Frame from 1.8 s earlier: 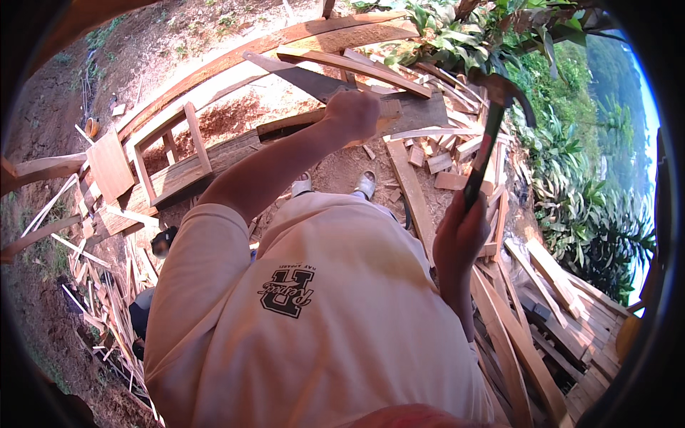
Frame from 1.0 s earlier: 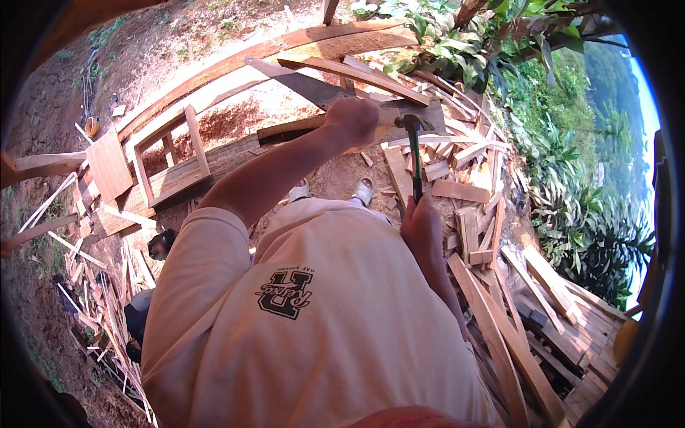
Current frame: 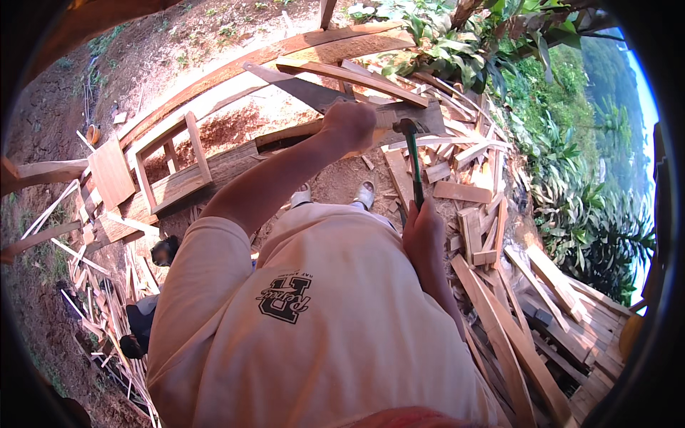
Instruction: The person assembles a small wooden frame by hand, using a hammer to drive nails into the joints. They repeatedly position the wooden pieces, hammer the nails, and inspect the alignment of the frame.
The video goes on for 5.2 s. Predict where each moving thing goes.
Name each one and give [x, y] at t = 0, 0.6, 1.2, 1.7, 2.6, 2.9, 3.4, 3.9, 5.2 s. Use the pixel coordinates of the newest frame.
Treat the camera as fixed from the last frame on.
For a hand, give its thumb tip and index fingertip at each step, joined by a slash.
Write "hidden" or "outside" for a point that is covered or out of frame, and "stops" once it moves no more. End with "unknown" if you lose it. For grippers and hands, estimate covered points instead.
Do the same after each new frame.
claw hammer with green and black handle: [414, 160] [419, 154] [418, 105] [378, 97] [387, 87] [403, 86] [456, 122] [444, 134] [412, 85]
partly assembled wooden frame: [329, 131] [326, 132] [322, 140] [321, 153] [321, 139] [336, 129] [352, 136] [308, 158] [341, 144]
left hand: [364, 130]/[359, 123] [360, 132]/[357, 121] [352, 136]/[352, 118] [341, 149]/[338, 138] [249, 181]/[233, 163] [289, 155]/[276, 143] [315, 152]/[301, 135] [331, 162]/[325, 154] [385, 158]/[379, 119]
right hand: [416, 203]/[421, 210] [417, 198]/[421, 207] [390, 151]/[404, 141] [363, 152]/[370, 133] [373, 134]/[382, 123] [384, 130]/[394, 122] [411, 143]/[428, 150] [400, 169]/[416, 151] [389, 136]/[397, 121]

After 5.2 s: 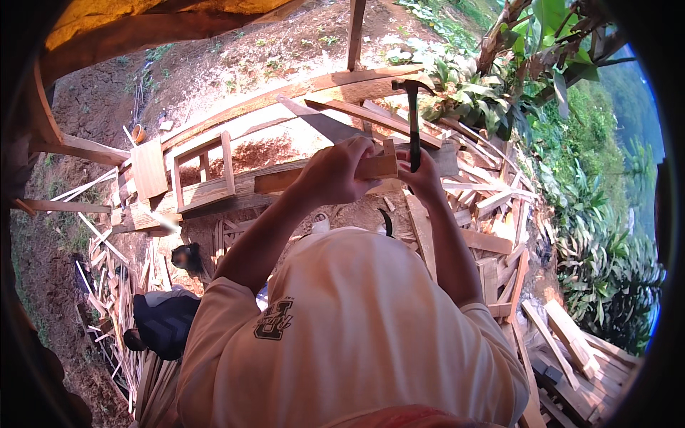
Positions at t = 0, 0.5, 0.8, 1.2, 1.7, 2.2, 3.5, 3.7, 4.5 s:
claw hammer with green and black handle: [414, 122] [411, 117] [409, 122] [410, 126] [414, 124] [412, 125] [457, 146] stops
partly assembled wooden frame: [342, 172] [347, 167] [353, 168] [359, 164] [363, 162] [364, 164] [380, 176] stops
small metal nail: hidden hidden hidden hidden hidden hidden [274, 154] [280, 183] hidden
left hand: [376, 184]/[372, 149] [385, 169]/[384, 129] [399, 169]/[397, 135] [402, 159]/[399, 138] [403, 156]/[399, 136] [403, 156]/[398, 136] [280, 154]/[278, 152] [276, 186]/[275, 184] [299, 185]/[298, 185]
right hand: [391, 170]/[400, 157] [387, 156]/[390, 143] [390, 159]/[394, 146] [389, 163]/[395, 149] [391, 161]/[396, 147] [391, 162]/[395, 147] [437, 151]/[441, 154] stops

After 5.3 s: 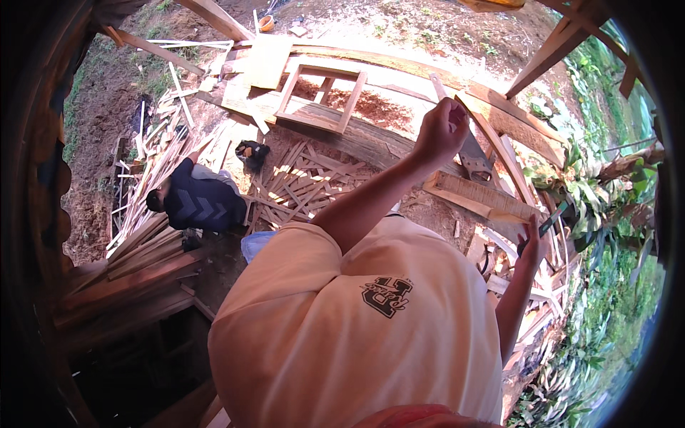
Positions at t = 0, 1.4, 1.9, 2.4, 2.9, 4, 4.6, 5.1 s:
claw hammer with green and black handle: [547, 224] [536, 207] [535, 211] [541, 201] [542, 204] [555, 238] [537, 254] [537, 260]
small metal nail: [454, 98] [521, 196] [520, 199] [519, 198] [519, 199] [526, 201] stops
left hand: [466, 120]/[459, 117] [520, 194]/[520, 189] [516, 198]/[518, 194] [515, 198]/[516, 195] [516, 200]/[517, 196] [524, 203]/[524, 200] stops
right hand: [532, 215]/[531, 216] [502, 209]/[504, 206] [503, 212]/[506, 209] [504, 212]/[514, 210] [504, 213]/[512, 215] [530, 255]/[522, 264] [514, 276]/[507, 283] [511, 280]/[504, 286]

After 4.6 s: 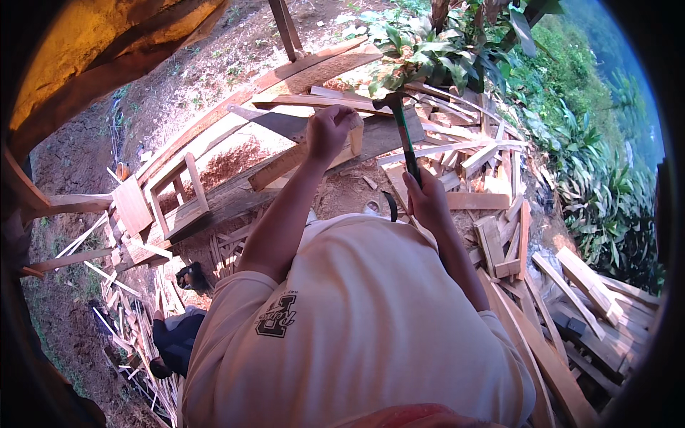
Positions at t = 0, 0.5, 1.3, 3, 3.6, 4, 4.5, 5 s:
claw hammer with green and black handle: [406, 138] [409, 143] [397, 130] [386, 127] [408, 117] [386, 138] [393, 119] [403, 105]
left hand: [355, 114]/[350, 113] [357, 115]/[352, 115] [358, 115]/[353, 113] [360, 114]/[355, 112] [360, 118]/[356, 110] [355, 129]/[346, 117] stops
right hand: [405, 175]/[407, 186] [405, 181]/[407, 190] [404, 172]/[416, 179] [399, 173]/[412, 177] [410, 170]/[421, 178] [398, 179]/[410, 187] [401, 173]/[414, 177] [402, 166]/[415, 173]

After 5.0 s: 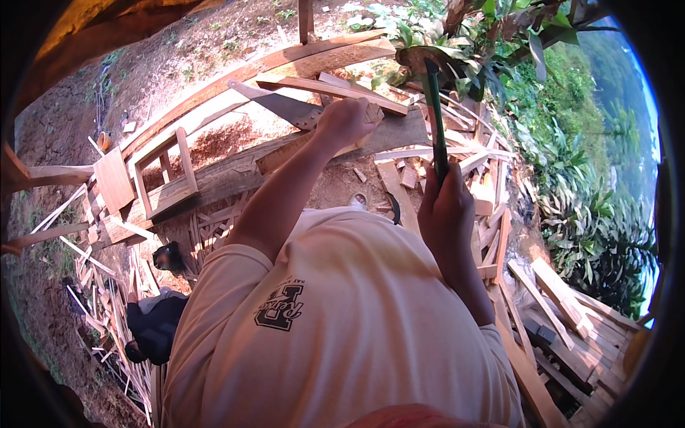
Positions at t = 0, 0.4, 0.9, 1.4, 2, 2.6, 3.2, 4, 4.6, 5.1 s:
claw hammer with green and black handle: [436, 114] [439, 117] [406, 133] [413, 126] [421, 123] [421, 118] [420, 130] [444, 128] [378, 93] [372, 89]
left hand: [374, 126]/[360, 115] [376, 126]/[362, 114] [370, 126]/[364, 113] [377, 124]/[365, 113] [370, 126]/[365, 114] [371, 127]/[367, 115] [376, 129]/[370, 115] [369, 126]/[363, 112] [367, 129]/[358, 112] [357, 126]/[348, 109]
right hand: [426, 174]/[435, 182] [424, 173]/[433, 184] [416, 178]/[426, 184] [416, 177]/[429, 183] [413, 176]/[424, 184] [412, 175]/[422, 182] [413, 177]/[420, 186] [413, 175]/[421, 178] [357, 122]/[369, 119] [352, 120]/[365, 117]

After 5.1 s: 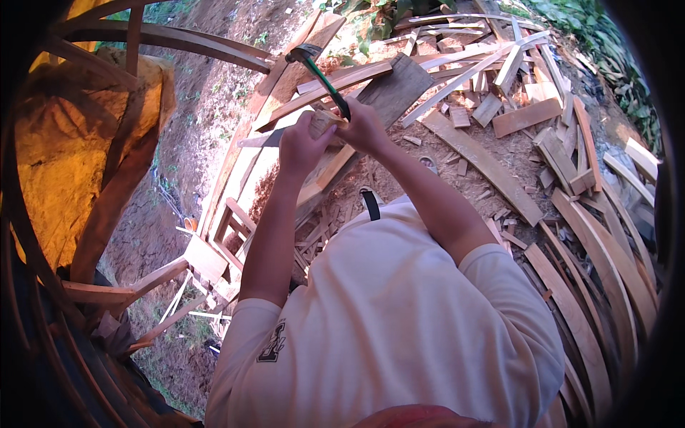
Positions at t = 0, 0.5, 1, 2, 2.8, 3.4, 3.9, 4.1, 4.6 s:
claw hammer with green and black handle: [326, 83] [334, 82] [340, 79] [360, 107] [348, 57] [366, 133] [366, 87] [362, 141] [387, 101]
partly assembled wooden frame: [311, 164] [311, 163] [318, 160] [324, 161] [325, 160] [323, 159] [321, 158] [323, 157] [328, 157]
left hand: [334, 129]/[317, 119] [331, 137]/[318, 113] [333, 144]/[323, 133] [333, 133]/[331, 131] [334, 131]/[331, 128] [334, 131]/[331, 128] [334, 136]/[332, 131] [334, 133]/[331, 128] [342, 136]/[335, 128]
right hand: [331, 124]/[341, 111] [336, 123]/[343, 112] [345, 124]/[351, 108] [386, 168]/[398, 168] [374, 168]/[386, 168] [393, 173]/[406, 177] [391, 162]/[408, 168] [391, 170]/[407, 173] [393, 159]/[404, 164]

